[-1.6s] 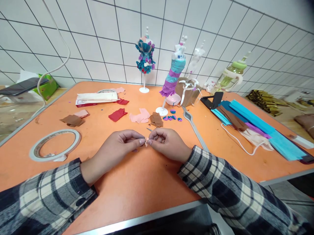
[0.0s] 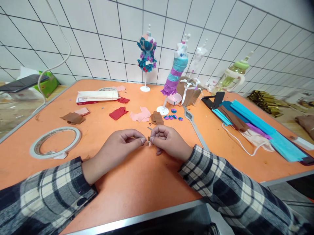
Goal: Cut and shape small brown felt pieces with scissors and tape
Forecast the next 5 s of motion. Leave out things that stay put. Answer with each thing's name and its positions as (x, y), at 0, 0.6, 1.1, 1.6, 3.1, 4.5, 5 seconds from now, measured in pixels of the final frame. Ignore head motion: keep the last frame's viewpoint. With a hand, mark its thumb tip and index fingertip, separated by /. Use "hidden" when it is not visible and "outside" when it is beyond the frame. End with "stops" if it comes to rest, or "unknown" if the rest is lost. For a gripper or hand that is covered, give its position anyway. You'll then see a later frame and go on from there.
small brown and pink felt piece: (149, 141) (149, 139) (149, 140) (148, 147) (146, 151) (146, 142) (146, 142)
left hand: (146, 139)/(146, 142) (148, 144)/(146, 147) (148, 146)/(147, 148) (144, 149)/(144, 151) (143, 149)/(142, 151) (148, 141)/(147, 142) (147, 141)/(146, 141)
right hand: (149, 141)/(152, 139) (148, 144)/(147, 130) (147, 147)/(145, 133) (151, 150)/(144, 137) (149, 151)/(149, 151) (149, 143)/(149, 141) (148, 142)/(149, 140)

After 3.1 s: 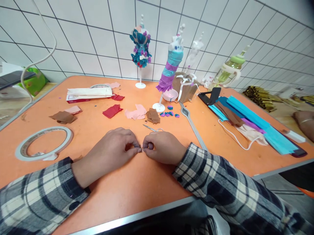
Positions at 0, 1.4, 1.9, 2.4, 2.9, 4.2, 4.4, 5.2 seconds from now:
small brown and pink felt piece: (142, 149) (141, 141) (141, 140) (141, 136) (142, 138) (142, 139) (142, 138) (144, 138)
left hand: (138, 148)/(137, 150) (143, 140)/(142, 140) (142, 139)/(141, 139) (142, 135)/(140, 136) (143, 138)/(142, 138) (142, 137)/(142, 138) (141, 137)/(140, 140) (144, 142)/(143, 142)
right hand: (145, 149)/(145, 149) (144, 142)/(144, 139) (143, 140)/(144, 138) (141, 140)/(142, 138) (141, 140)/(145, 141) (142, 139)/(145, 138) (142, 138)/(144, 134) (144, 138)/(148, 136)

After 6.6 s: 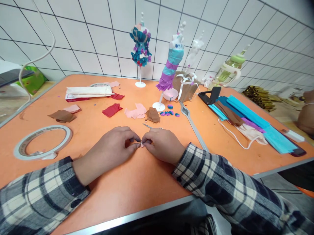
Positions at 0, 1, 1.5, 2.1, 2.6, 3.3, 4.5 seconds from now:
small brown and pink felt piece: (142, 144) (139, 144) (140, 143) (141, 129) (139, 133) stops
left hand: (137, 144)/(139, 144) (136, 143)/(136, 145) (138, 140)/(138, 142) (140, 133)/(138, 128) (137, 132)/(136, 133) (142, 136)/(141, 137) (144, 141)/(144, 136)
right hand: (145, 142)/(144, 144) (145, 142)/(143, 144) (147, 142)/(145, 144) (139, 131)/(141, 130) (140, 130)/(140, 131) (142, 132)/(142, 127) (142, 134)/(143, 134)

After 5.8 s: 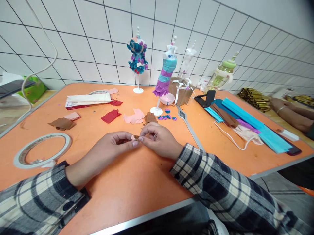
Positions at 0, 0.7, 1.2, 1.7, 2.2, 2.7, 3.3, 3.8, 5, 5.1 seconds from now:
left hand: (141, 143)/(138, 144) (142, 140)/(141, 138) (138, 137)/(138, 143) (141, 139)/(138, 142) (140, 144)/(137, 147) (139, 140)/(139, 141) (141, 144)/(141, 146) (140, 137)/(140, 134) (137, 138)/(136, 141) (138, 138)/(137, 138)
right hand: (139, 140)/(141, 140) (140, 138)/(141, 139) (140, 139)/(140, 138) (141, 136)/(142, 131) (140, 141)/(140, 142) (140, 136)/(139, 130) (141, 141)/(141, 141) (138, 138)/(142, 138) (133, 143)/(140, 140) (135, 143)/(140, 141)

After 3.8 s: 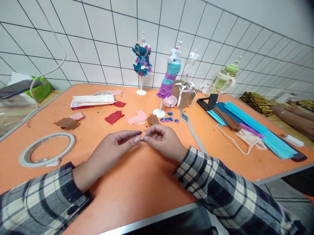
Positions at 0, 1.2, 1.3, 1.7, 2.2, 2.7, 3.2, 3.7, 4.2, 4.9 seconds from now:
small brown and pink felt piece: (142, 139) (140, 142) (141, 142) (140, 146) (142, 149) (144, 152) (144, 153) (144, 152) (144, 152) (141, 149)
left hand: (143, 139)/(143, 136) (141, 140)/(139, 142) (142, 140)/(141, 140) (142, 143)/(138, 146) (142, 141)/(142, 141) (142, 152)/(141, 153) (142, 151)/(142, 153) (141, 152)/(141, 153) (139, 151)/(141, 154) (138, 144)/(139, 146)
right hand: (141, 140)/(146, 140) (137, 145)/(143, 142) (138, 144)/(143, 142) (140, 147)/(141, 146) (143, 147)/(144, 149) (147, 146)/(146, 147) (143, 151)/(145, 151) (148, 151)/(147, 151) (146, 150)/(144, 148) (145, 151)/(145, 154)

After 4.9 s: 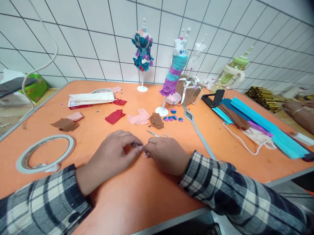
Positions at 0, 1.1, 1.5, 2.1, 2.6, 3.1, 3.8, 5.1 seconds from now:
small brown and pink felt piece: (145, 151) (146, 143) (145, 142) (147, 149) (149, 156) (148, 147) (147, 152) (152, 159)
left hand: (141, 146)/(142, 147) (147, 145)/(142, 141) (150, 146)/(149, 144) (151, 152)/(146, 157) (151, 157)/(145, 163) (149, 149)/(149, 152) (150, 154)/(147, 157) (152, 157)/(149, 161)
right hand: (148, 153)/(149, 155) (145, 144)/(148, 142) (146, 147)/(149, 144) (149, 147)/(149, 148) (150, 154)/(150, 154) (150, 143)/(149, 143) (149, 149)/(149, 150) (152, 155)/(153, 154)

